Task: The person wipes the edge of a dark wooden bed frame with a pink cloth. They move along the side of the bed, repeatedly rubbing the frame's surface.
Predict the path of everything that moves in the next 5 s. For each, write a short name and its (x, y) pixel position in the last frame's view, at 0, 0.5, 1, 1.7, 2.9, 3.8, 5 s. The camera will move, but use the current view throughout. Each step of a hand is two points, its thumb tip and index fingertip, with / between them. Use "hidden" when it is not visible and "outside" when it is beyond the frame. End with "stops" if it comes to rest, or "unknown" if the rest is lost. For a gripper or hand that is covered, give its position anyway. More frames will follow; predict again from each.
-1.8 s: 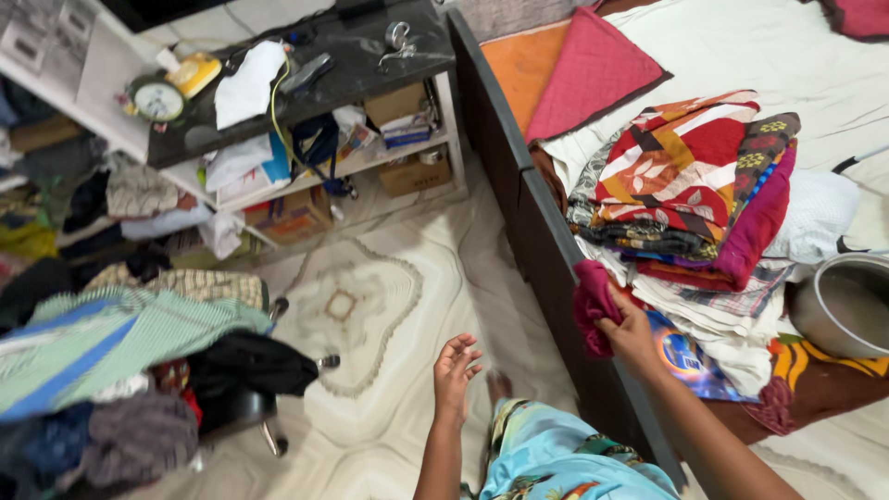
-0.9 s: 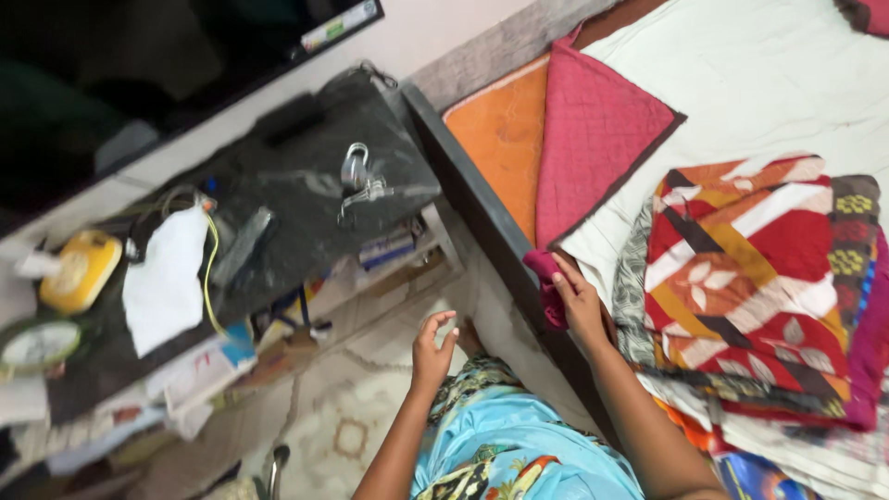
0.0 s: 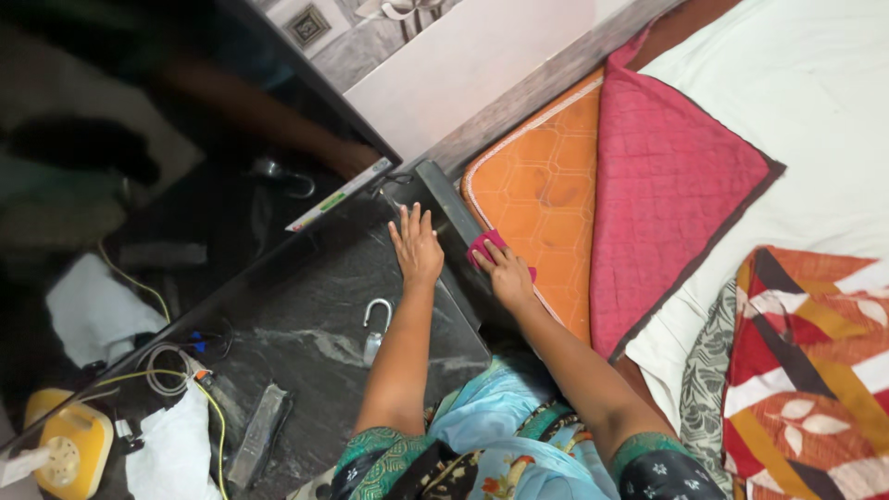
pink cleaning cloth: (488, 251) (443, 193) (469, 252) (443, 221) (463, 246) (488, 275) (432, 207)
left hand: (434, 232)/(427, 209) (436, 241)/(428, 217) (436, 237)/(427, 216) (430, 237)/(423, 221) (426, 244)/(420, 236) (432, 249)/(427, 247) (420, 241)/(423, 243)
right hand: (494, 272)/(475, 251) (442, 210)/(428, 203) (486, 268)/(463, 262) (453, 242)/(434, 231) (464, 269)/(453, 243) (488, 303)/(473, 278) (412, 234)/(408, 223)

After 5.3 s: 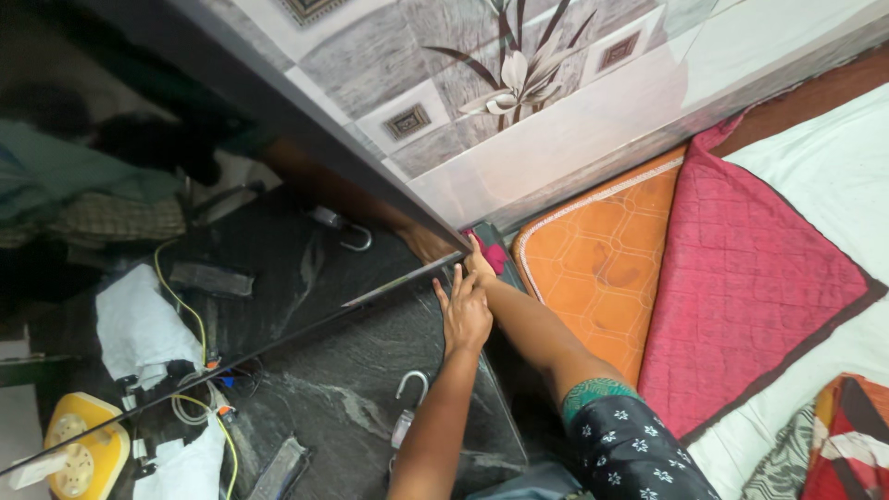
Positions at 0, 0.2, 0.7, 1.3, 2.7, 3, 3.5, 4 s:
pink cleaning cloth: (490, 256) (499, 289) (525, 308) (496, 259) (523, 316) (553, 323) (491, 239) (484, 238)
left hand: (484, 297)/(483, 294) (484, 294)/(484, 296) (477, 302)/(481, 300) (473, 301)/(478, 309) (465, 312)/(466, 304) (483, 279)/(462, 258) (490, 250)/(460, 239) (491, 249)/(459, 237)
right hand: (467, 270)/(469, 260) (473, 311)/(476, 306) (528, 326)/(528, 300) (501, 259)/(499, 244) (525, 320)/(525, 331) (558, 311)/(554, 308) (491, 229)/(489, 225) (480, 231)/(473, 228)

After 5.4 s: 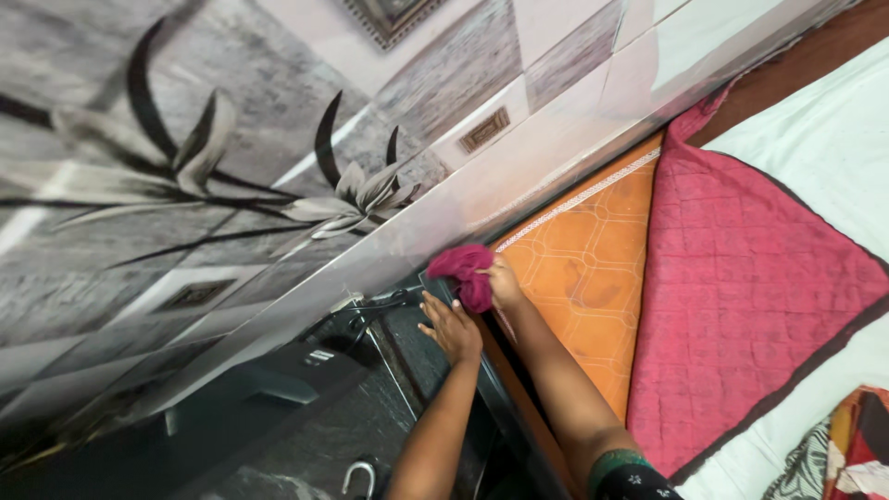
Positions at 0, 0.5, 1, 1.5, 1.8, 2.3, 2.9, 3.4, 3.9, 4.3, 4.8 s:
pink cleaning cloth: (467, 272) (493, 285) (459, 273) (535, 269) (523, 314) (510, 255) (475, 289) (539, 243) (601, 284) (493, 272) (605, 344)
right hand: (475, 267)/(465, 258) (511, 280)/(504, 266) (459, 269)/(448, 268) (542, 264)/(533, 249) (525, 292)/(516, 296) (535, 247)/(522, 240) (495, 288)/(477, 272) (515, 244)/(515, 229) (631, 282)/(638, 260) (495, 264)/(485, 257) (580, 346)/(588, 328)

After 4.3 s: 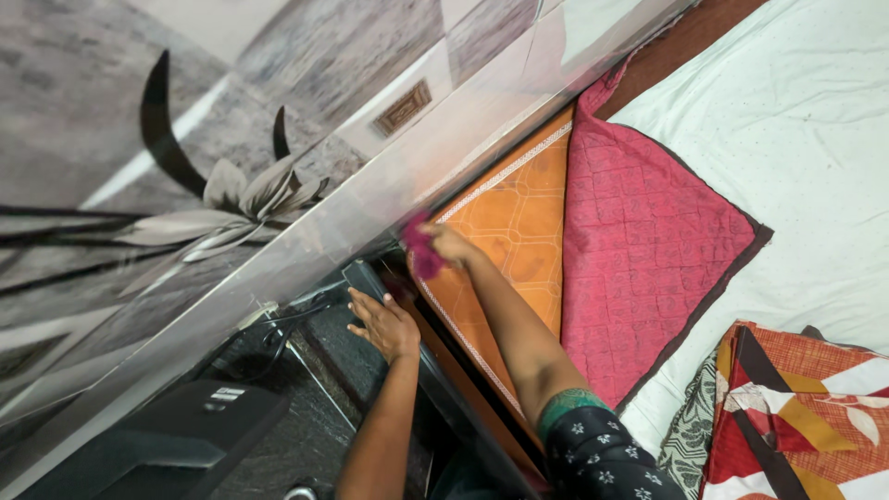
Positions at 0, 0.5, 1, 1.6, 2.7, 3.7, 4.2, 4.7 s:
pink cleaning cloth: (421, 246) (535, 307) (436, 274) (434, 322) (473, 376) (446, 287) (482, 351) (431, 270)
left hand: (387, 294)/(349, 291) (396, 289)/(360, 286) (393, 294)/(357, 291) (391, 298)/(352, 292) (418, 296)/(400, 275) (410, 320)/(407, 315) (409, 329)/(410, 320) (411, 324)/(408, 306)
right hand: (423, 237)/(411, 231) (512, 312)/(518, 293) (468, 286)/(448, 263) (438, 327)/(432, 322) (469, 422)/(451, 388) (451, 330)/(430, 306) (487, 392)/(462, 364) (433, 308)/(412, 282)

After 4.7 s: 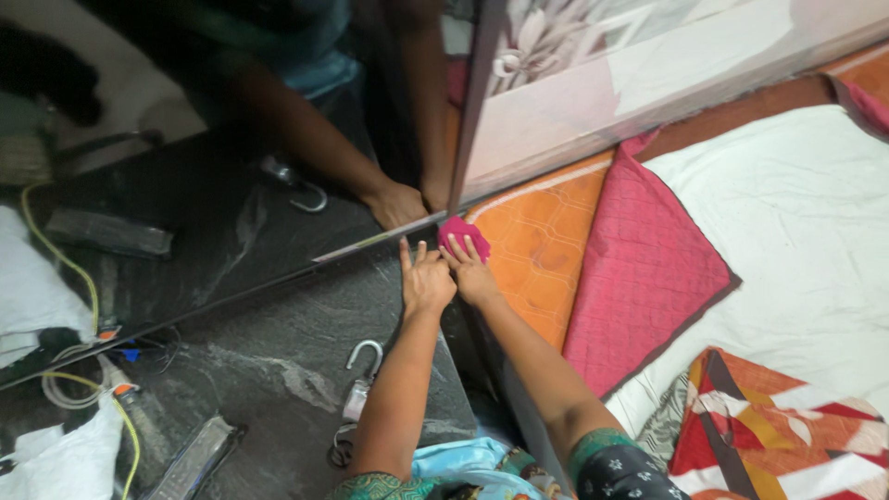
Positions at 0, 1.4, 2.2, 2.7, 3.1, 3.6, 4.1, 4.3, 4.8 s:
pink cleaning cloth: (463, 237) (482, 275) (465, 234) (443, 207) (486, 293) (500, 315) (475, 283) (501, 335) (525, 380)
left hand: (446, 270)/(444, 256) (443, 272)/(443, 270) (443, 267)/(440, 265) (437, 265)/(435, 262) (443, 264)/(443, 263) (453, 275)/(445, 262) (453, 271)/(448, 263) (457, 270)/(459, 264) (497, 353)/(499, 331)
right hand: (453, 272)/(441, 244) (481, 296)/(488, 266) (445, 262)/(448, 230) (432, 235)/(426, 209) (479, 323)/(481, 292) (488, 342)/(489, 311) (479, 302)/(483, 274) (498, 361)/(499, 330) (521, 411)/(525, 374)

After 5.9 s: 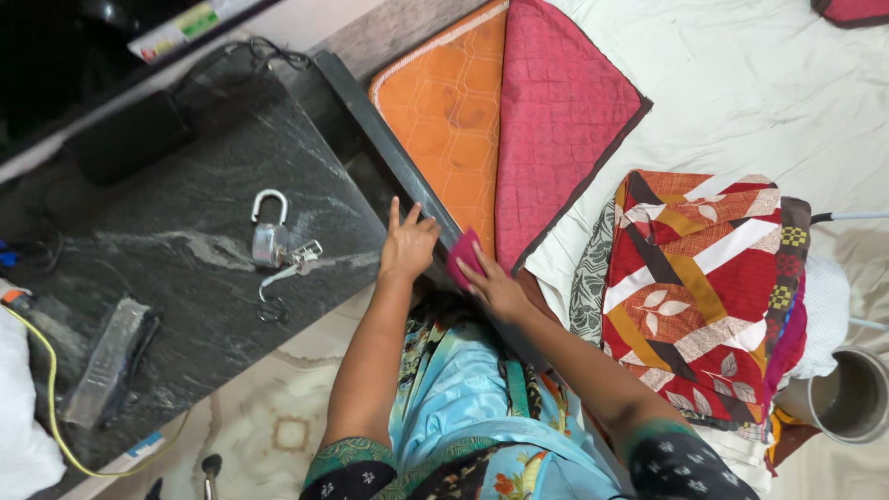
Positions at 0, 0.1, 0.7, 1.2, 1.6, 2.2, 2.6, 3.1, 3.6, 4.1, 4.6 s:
pink cleaning cloth: (467, 258) (453, 240) (499, 324) (484, 329) (471, 303) (495, 320) (464, 294) (510, 344) (491, 336) (497, 311) (473, 316)
left hand: (426, 242)/(434, 226) (426, 240)/(431, 224) (449, 250)/(434, 217) (458, 254)/(415, 244) (439, 243)/(400, 231) (436, 242)/(402, 228) stops
right hand: (470, 289)/(459, 261) (456, 269)/(447, 241) (495, 368)/(482, 341) (490, 351)/(489, 317) (480, 314)/(468, 300) (494, 330)/(483, 309) (464, 299)/(453, 279) (517, 339)/(510, 353) (499, 336)/(487, 340) (496, 307)/(485, 295) (472, 326)/(475, 313)

